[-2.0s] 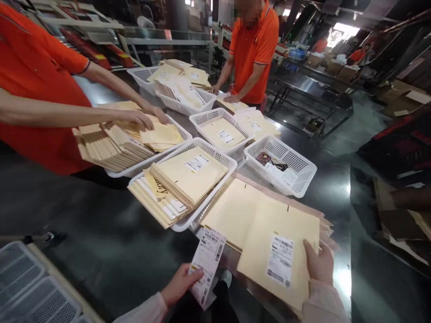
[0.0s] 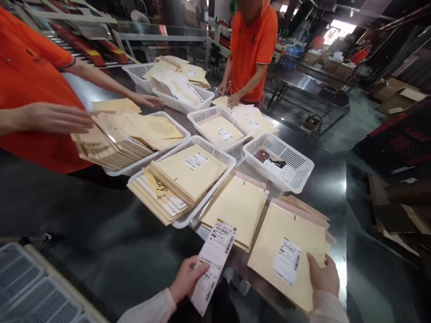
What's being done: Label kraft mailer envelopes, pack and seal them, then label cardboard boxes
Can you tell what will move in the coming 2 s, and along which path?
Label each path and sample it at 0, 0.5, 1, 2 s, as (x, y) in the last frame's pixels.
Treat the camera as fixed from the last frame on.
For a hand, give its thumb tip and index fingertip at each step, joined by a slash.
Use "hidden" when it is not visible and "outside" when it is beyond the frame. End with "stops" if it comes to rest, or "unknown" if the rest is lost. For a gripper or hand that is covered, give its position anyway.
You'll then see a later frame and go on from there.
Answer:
stack of white shipping labels: (213, 265) (220, 251) (218, 240) (227, 259)
left hand: (210, 263)/(210, 265) (218, 242)/(215, 245) (215, 249)/(212, 250) (218, 260)/(217, 268)
right hand: (303, 246)/(315, 248) (218, 245)/(219, 239) (237, 198)/(239, 195) (254, 250)/(265, 230)

